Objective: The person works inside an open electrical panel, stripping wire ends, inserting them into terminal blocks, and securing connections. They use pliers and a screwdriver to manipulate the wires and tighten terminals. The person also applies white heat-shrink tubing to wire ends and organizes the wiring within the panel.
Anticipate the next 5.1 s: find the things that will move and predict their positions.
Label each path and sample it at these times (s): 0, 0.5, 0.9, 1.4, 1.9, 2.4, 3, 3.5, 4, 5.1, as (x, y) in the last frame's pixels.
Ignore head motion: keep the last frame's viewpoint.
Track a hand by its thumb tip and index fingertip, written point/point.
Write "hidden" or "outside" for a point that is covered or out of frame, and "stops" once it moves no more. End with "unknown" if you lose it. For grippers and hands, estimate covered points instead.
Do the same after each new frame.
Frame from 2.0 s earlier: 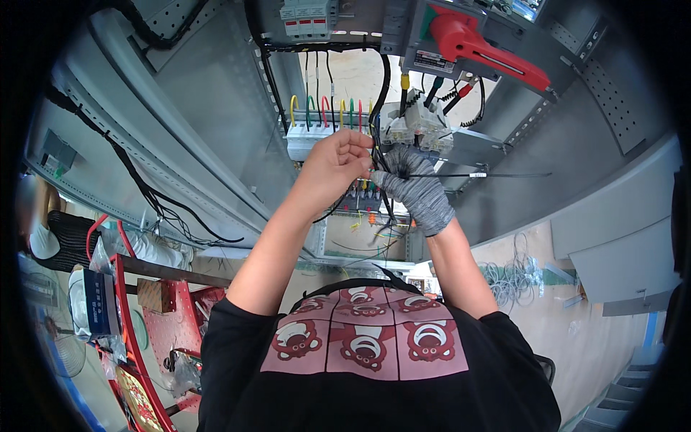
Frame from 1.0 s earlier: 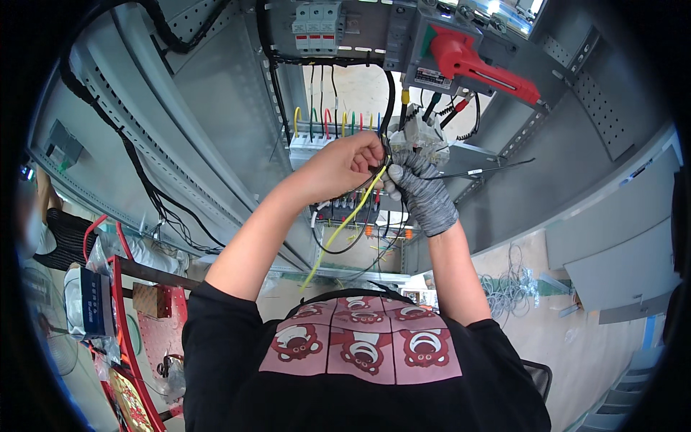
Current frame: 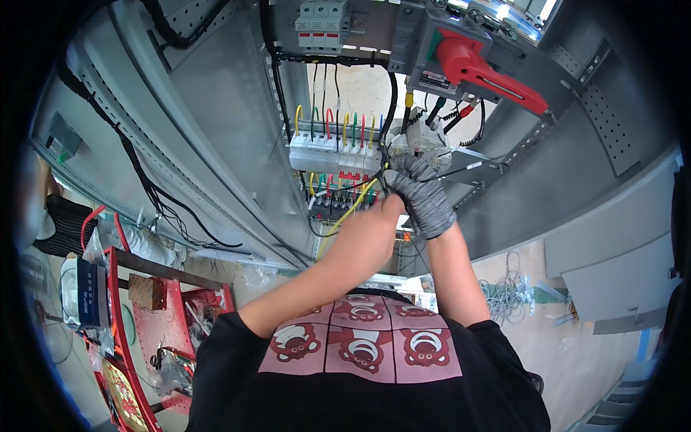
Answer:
bundle of black wires: (385, 173) (381, 183) (383, 178) (379, 177) (376, 178) (373, 184) (370, 187) (364, 193) (367, 190) (355, 183)
yellow-green wire: (351, 208) (365, 181) hidden hidden hidden (353, 179) (340, 184) (312, 188) stops
left hand: (389, 222)/(392, 212) (364, 185)/(368, 172) (366, 181)/(370, 174) (365, 180)/(366, 172) (363, 177)/(370, 166) (369, 178)/(369, 170) (347, 179)/(340, 169) (353, 200)/(350, 199) (370, 213)/(360, 193) (357, 188)/(353, 175)
right hand: (387, 175)/(387, 163) (377, 187)/(379, 165) (395, 176)/(393, 169) (373, 179)/(378, 188) (404, 171)/(398, 158) (358, 183)/(354, 180) (366, 186)/(368, 183) (366, 183)/(370, 183) (367, 184)/(375, 177) (405, 210)/(402, 207)

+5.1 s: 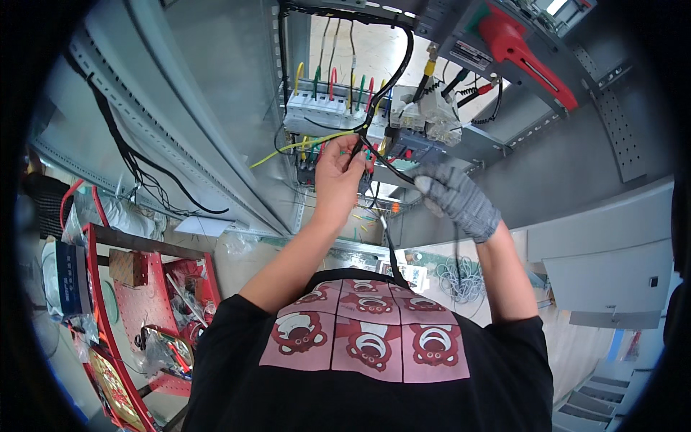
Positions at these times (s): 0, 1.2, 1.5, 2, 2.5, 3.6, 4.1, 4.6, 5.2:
bundle of black wires: (362, 149) (361, 157) (364, 165) (394, 175) (406, 176) (382, 187) (377, 206) (375, 231) (378, 221)
loose black wire offcut: hidden hidden hidden hidden hidden hidden hidden (355, 292) (340, 291)
left hand: (363, 154)/(359, 141) (360, 187)/(354, 189) (361, 168)/(356, 146) (394, 162)/(408, 153) (399, 158)/(406, 152) (373, 158)/(383, 148) (365, 170)/(366, 148) (356, 300)/(361, 297) (339, 297)/(338, 297)
right hand: (416, 183)/(411, 179) (357, 149)/(358, 151) (367, 155)/(361, 153) (391, 176)/(389, 162) (406, 176)/(411, 159) (397, 234)/(386, 218) (388, 252)/(382, 241) (373, 250)/(372, 237) (378, 250)/(373, 237)

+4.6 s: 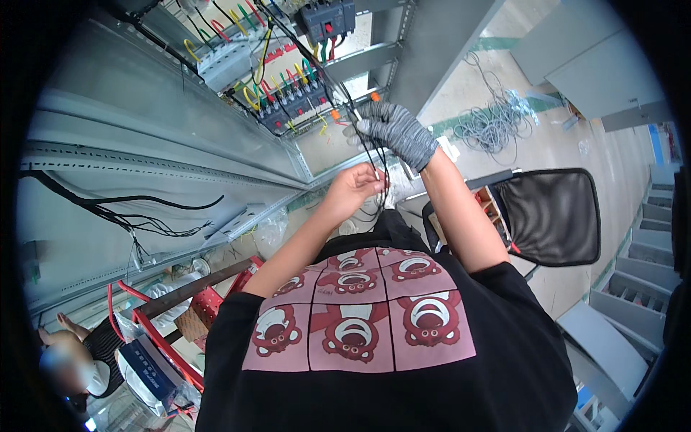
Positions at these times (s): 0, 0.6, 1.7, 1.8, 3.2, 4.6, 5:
bundle of black wires: (348, 108) (340, 98) (334, 82) (333, 82) (339, 72) (328, 166) (333, 128)
loose black wire offcut: (376, 178) (360, 185) (329, 173) (328, 171) (277, 209) hidden hidden
left hand: (382, 185)/(385, 180) (363, 192)/(362, 193) (328, 181)/(337, 184) (326, 181)/(335, 184) (235, 243)/(241, 236) (322, 269)/(323, 277) (255, 385)/(256, 385)
right hand: (358, 124)/(352, 117) (361, 120)/(350, 115) (357, 121)/(352, 113) (359, 122)/(356, 115) (329, 159)/(331, 149) (335, 238)/(332, 225) (314, 205)/(306, 198)

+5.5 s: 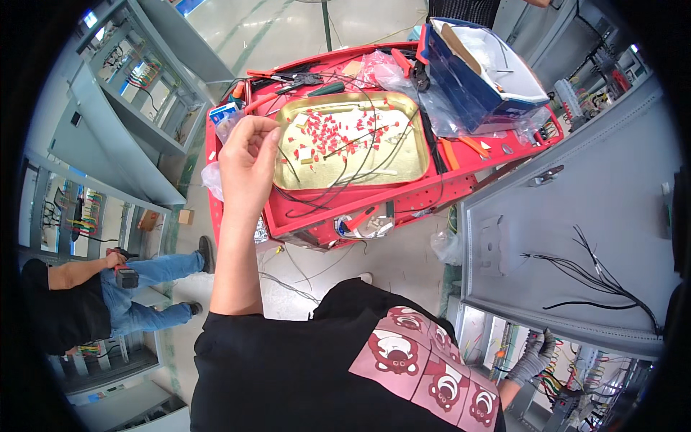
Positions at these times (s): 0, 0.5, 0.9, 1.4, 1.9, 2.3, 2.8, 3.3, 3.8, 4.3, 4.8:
bundle of black wires: (553, 383) (558, 385) (553, 388) (549, 384) (556, 387) (562, 390) (571, 393) stops
white marker tubing strip: hidden hidden hidden (338, 141) (420, 172) (549, 323) (559, 359) (558, 356) (556, 359) (551, 366) (546, 373)
black wire lead: hidden hidden hidden hidden hidden (544, 352) (545, 388) (544, 386) (541, 390) (534, 394) (529, 396)
left hand: (279, 133)/(279, 130) (314, 152)/(315, 146) (335, 168)/(331, 165) (333, 155)/(329, 147) (436, 195)/(428, 186) (548, 334)/(546, 329) (556, 370)/(555, 365) (555, 368)/(556, 364) (551, 371)/(554, 365) (548, 379)/(549, 373) (539, 387)/(541, 381)
right hand: (541, 336)/(546, 331) (543, 334)/(548, 328) (539, 339)/(545, 333) (538, 337)/(543, 332) (538, 350)/(543, 344) (539, 366)/(546, 360) (541, 393)/(549, 388) (540, 392)/(547, 386) (537, 395)/(544, 389) (531, 399)/(538, 393) (526, 399)/(533, 393)

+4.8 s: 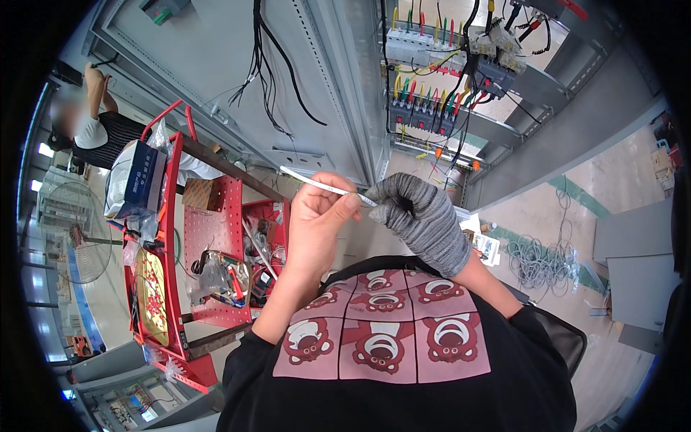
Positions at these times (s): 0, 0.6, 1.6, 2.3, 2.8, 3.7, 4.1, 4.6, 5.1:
white marker tubing strip: (327, 187) (328, 179) (306, 167) (308, 167) (313, 166) hidden hidden hidden hidden
black wire lead: (380, 206) (381, 198) (363, 188) (368, 187) (373, 187) (355, 188) (347, 188) (427, 164) (422, 98)
left hand: (355, 196)/(348, 190) (357, 189)/(358, 185) (318, 171)/(330, 166) (336, 174)/(344, 176) (339, 172)/(340, 170) (154, 272)/(157, 265) (325, 194)/(324, 180) (407, 115)/(398, 122) (430, 86)/(426, 84)
right hand: (382, 212)/(382, 197) (382, 206)/(385, 193) (393, 198)/(384, 184) (397, 197)/(388, 183) (389, 195)/(386, 183) (384, 160)/(385, 154) (341, 198)/(341, 183) (441, 180)/(436, 174) (442, 132)/(441, 129)

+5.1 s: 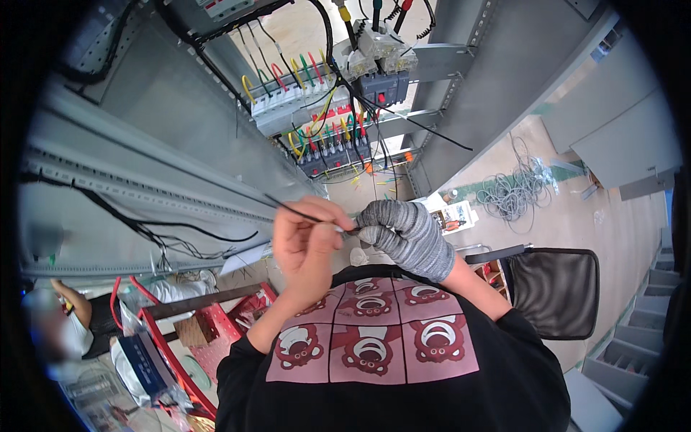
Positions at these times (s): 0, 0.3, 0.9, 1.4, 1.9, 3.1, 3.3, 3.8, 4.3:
bundle of black wires: (365, 119) (365, 119) (365, 119) (366, 119) (372, 134) (366, 159) (364, 148) (353, 118) (360, 117)
black wire lead: (324, 221) (306, 201) (342, 196) (363, 229) (339, 251) (359, 242) (358, 243) hidden hidden
left hand: (324, 218)/(319, 213) (280, 186)/(281, 179) (353, 192)/(371, 196) (342, 224)/(352, 228) (310, 239)/(318, 236) (363, 195)/(367, 193) (364, 195)/(358, 194) (317, 163)/(363, 153) (368, 149)/(361, 141)
right hand: (364, 236)/(361, 226) (362, 218)/(360, 213) (384, 213)/(382, 208) (406, 157)/(401, 151) (378, 162)/(371, 158) (387, 194)/(377, 188) (387, 169)/(374, 164) (364, 126)/(355, 119) (366, 127)/(359, 121)

